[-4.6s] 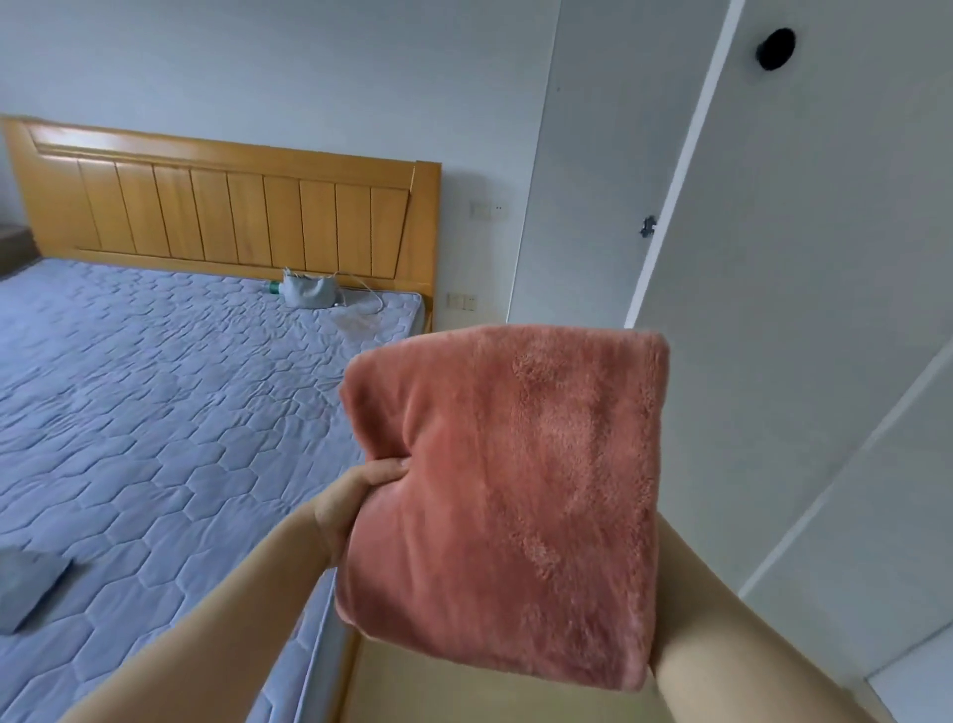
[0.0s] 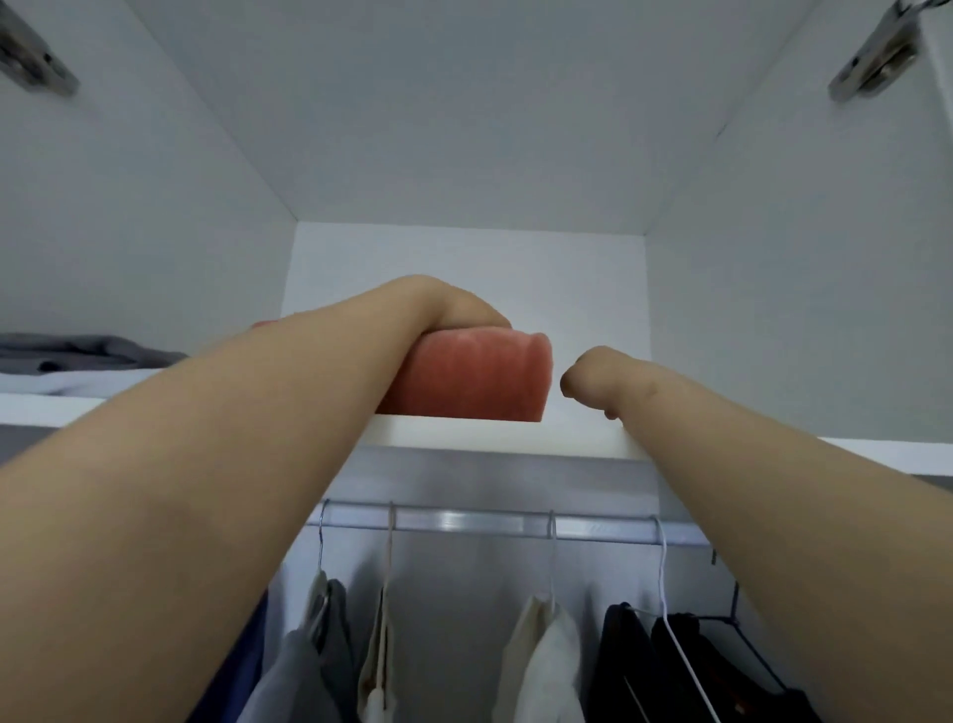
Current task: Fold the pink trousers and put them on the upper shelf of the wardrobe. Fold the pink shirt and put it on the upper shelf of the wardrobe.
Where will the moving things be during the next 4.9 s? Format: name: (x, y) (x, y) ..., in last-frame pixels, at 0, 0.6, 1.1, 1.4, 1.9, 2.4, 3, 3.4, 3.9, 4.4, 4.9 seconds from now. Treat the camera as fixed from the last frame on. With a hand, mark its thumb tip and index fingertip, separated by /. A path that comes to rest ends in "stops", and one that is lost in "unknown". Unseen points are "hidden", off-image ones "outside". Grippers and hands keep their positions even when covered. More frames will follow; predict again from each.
folded pink trousers: hidden (370, 368) (307, 369) hidden hidden hidden hidden hidden hidden hidden hidden
right hand: (573, 377)/(576, 386) (581, 338)/(565, 348) outside unknown

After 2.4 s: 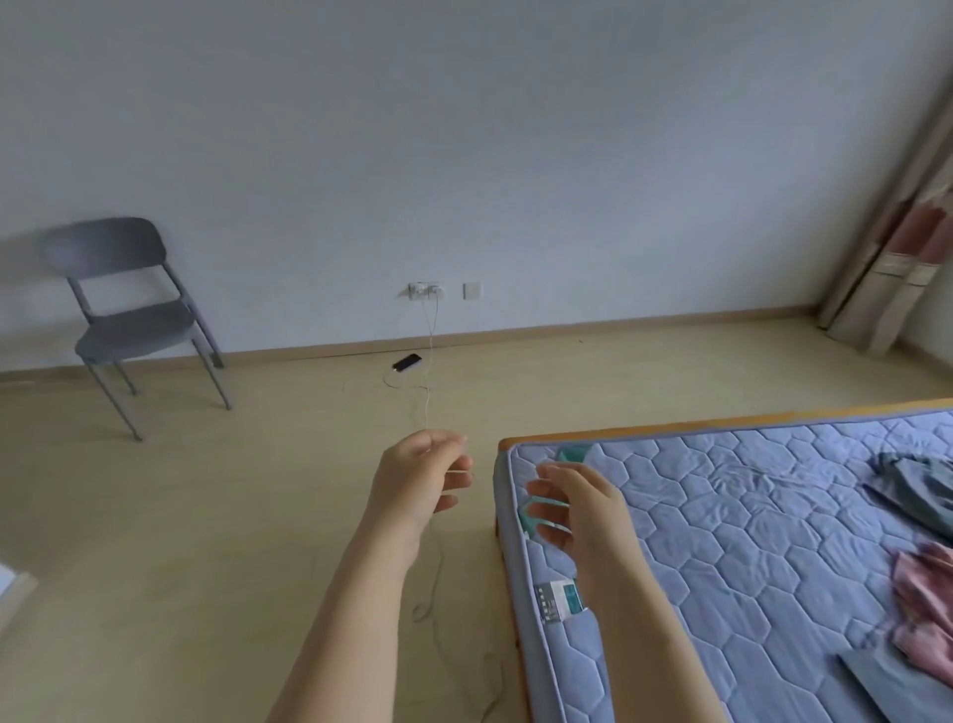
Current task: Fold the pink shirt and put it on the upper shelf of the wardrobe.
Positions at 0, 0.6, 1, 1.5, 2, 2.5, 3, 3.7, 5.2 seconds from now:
pink button-up shirt: (928, 611) (928, 611) (928, 611) (928, 611) (928, 611) (928, 611) (928, 611) (928, 611) outside
left hand: (459, 441)/(469, 444) (497, 345)/(509, 353) (454, 322)/(460, 324) (398, 254)/(404, 255) (439, 229)/(442, 230) (562, 194)/(565, 199) (716, 211)/(717, 212) (946, 284)/(942, 289) outside
right hand: (542, 474)/(530, 473) (564, 389)/(554, 387) (516, 353)/(510, 349) (435, 270)/(429, 268) (468, 248)/(465, 245) (584, 212)/(581, 210) (729, 232)/(726, 230) (933, 319)/(931, 310) (944, 474)/(952, 468)

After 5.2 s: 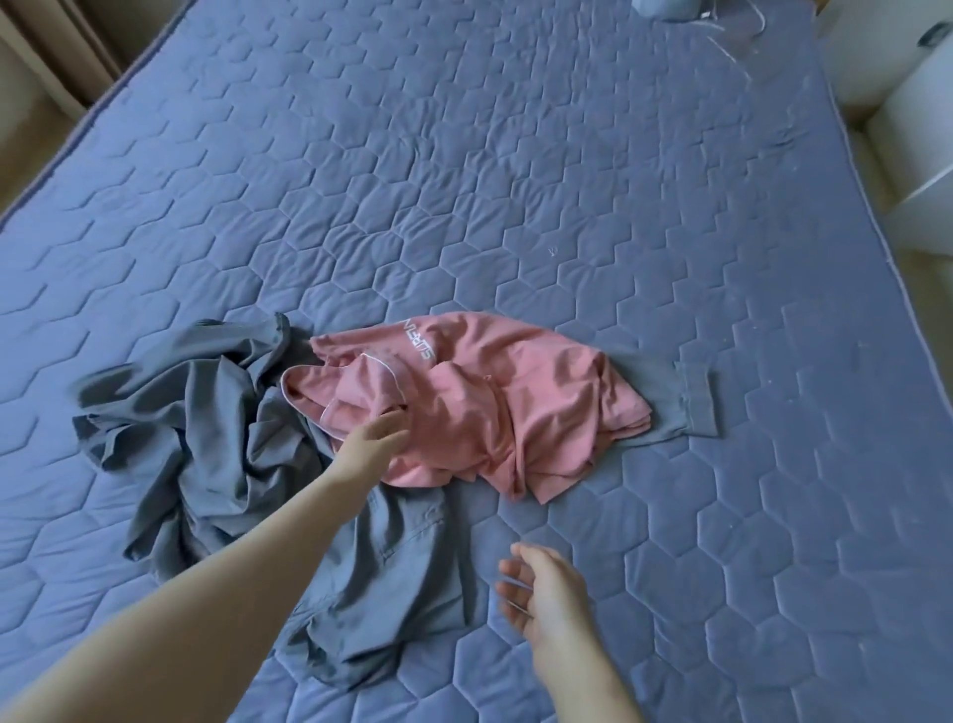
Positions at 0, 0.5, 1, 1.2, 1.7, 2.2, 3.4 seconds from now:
pink button-up shirt: (476, 402) (656, 560) hidden outside hidden hidden hidden
left hand: (413, 438)/(416, 415) (632, 519)/(673, 493) unknown
right hand: (517, 552)/(513, 553) (616, 649)/(652, 560) (861, 624)/(835, 644) (904, 632)/(895, 681) unknown

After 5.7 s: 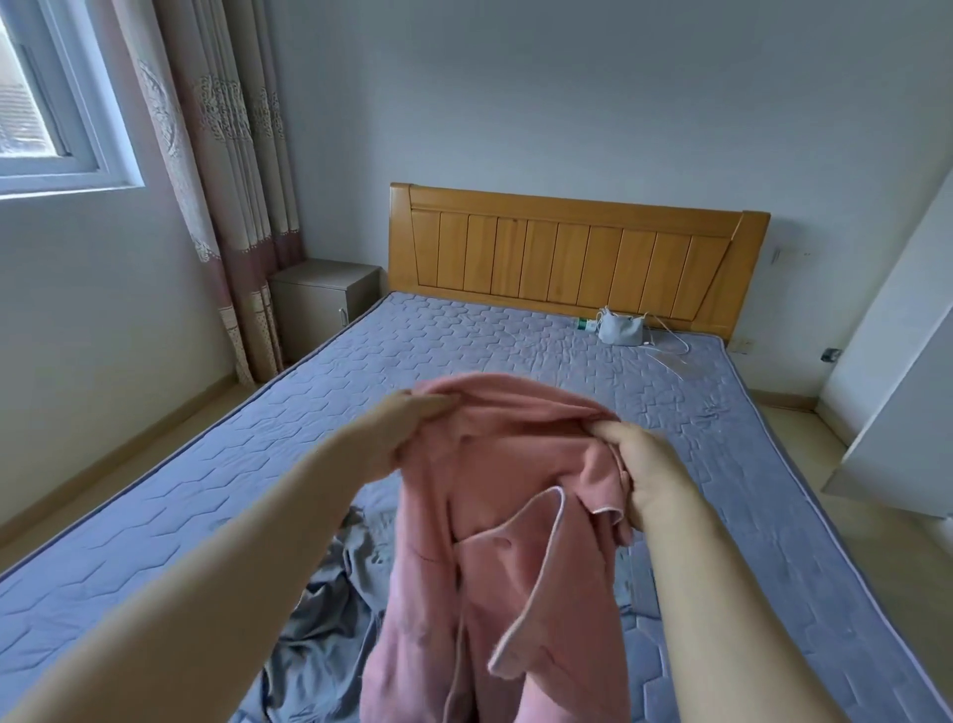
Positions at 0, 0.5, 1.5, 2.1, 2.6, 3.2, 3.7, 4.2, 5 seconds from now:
pink button-up shirt: (506, 544) (433, 516) (515, 484) (450, 584) (475, 561) (482, 559) (474, 566) (430, 593) outside
left hand: (457, 405)/(462, 411) (455, 326)/(476, 374) (398, 496)/(413, 491) (508, 453)/(528, 445) unknown
right hand: (570, 421)/(567, 427) (467, 466)/(474, 397) (596, 395)/(581, 392) (515, 469)/(507, 457) (517, 496)/(521, 433) (569, 470)/(587, 400) (611, 473)/(619, 416) (625, 503)/(633, 529) (913, 677)/(951, 679)

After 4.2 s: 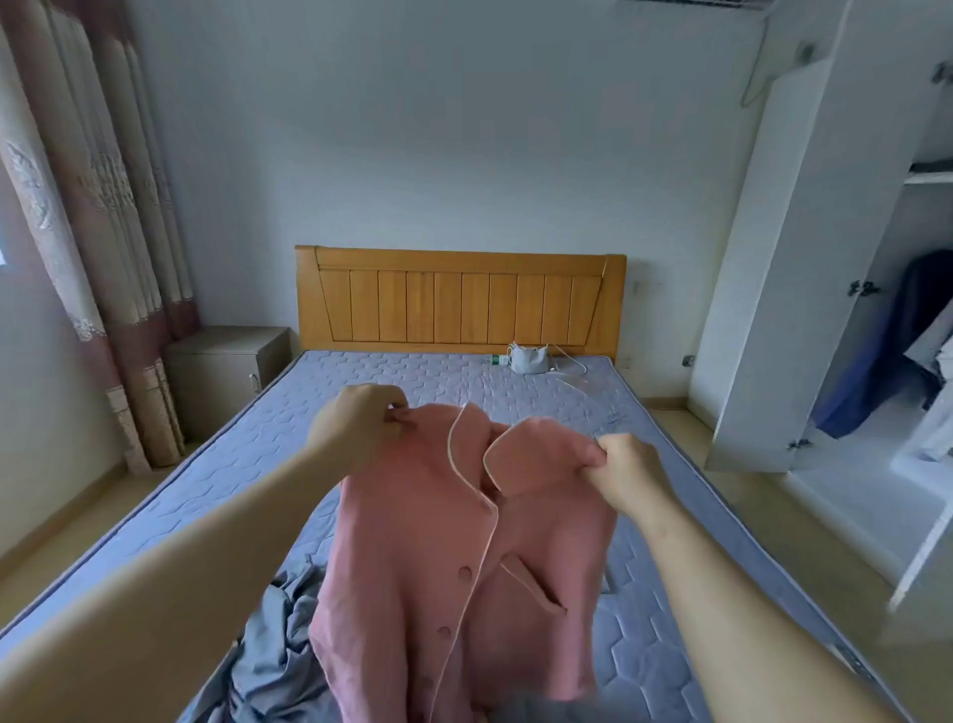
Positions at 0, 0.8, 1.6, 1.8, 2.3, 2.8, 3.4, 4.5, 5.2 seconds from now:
pink button-up shirt: (469, 559) (550, 635) (605, 555) (594, 600) (583, 631) (576, 633) (571, 618) (570, 572) (590, 623)
left hand: (404, 409)/(403, 417) (433, 422)/(452, 422) (584, 478)/(550, 453) (569, 559)/(543, 535) (472, 678)/(476, 662) outside/(463, 719) (399, 634)/(394, 625) (512, 462)/(508, 461) (502, 622)/(474, 610)
right hand: (590, 464)/(600, 476) (750, 487)/(765, 485) (653, 486)/(672, 450) (631, 558)/(642, 529) outside/(554, 702) outside/(500, 712) outside (565, 631)/(564, 629) (580, 722)/(575, 713)

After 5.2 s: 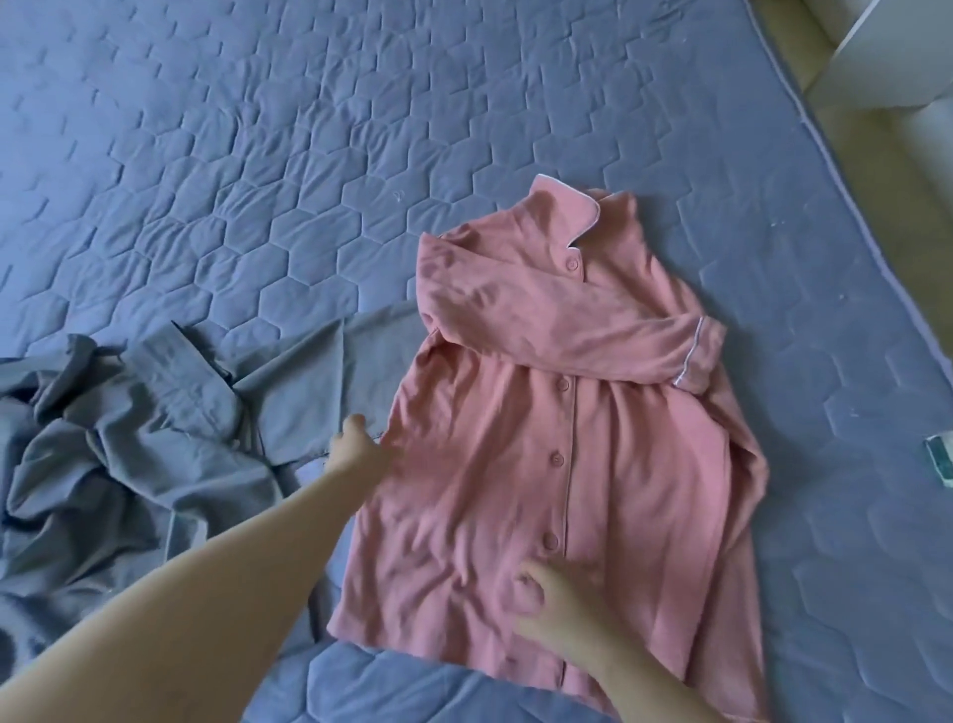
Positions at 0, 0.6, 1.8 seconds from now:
pink button-up shirt: (551, 440) (542, 446) (533, 555)
left hand: (402, 442)/(362, 417) (354, 603)/(343, 593) (384, 490)/(355, 474)
right hand: (508, 611)/(505, 584) (575, 646)/(545, 639) (566, 565)/(562, 566)

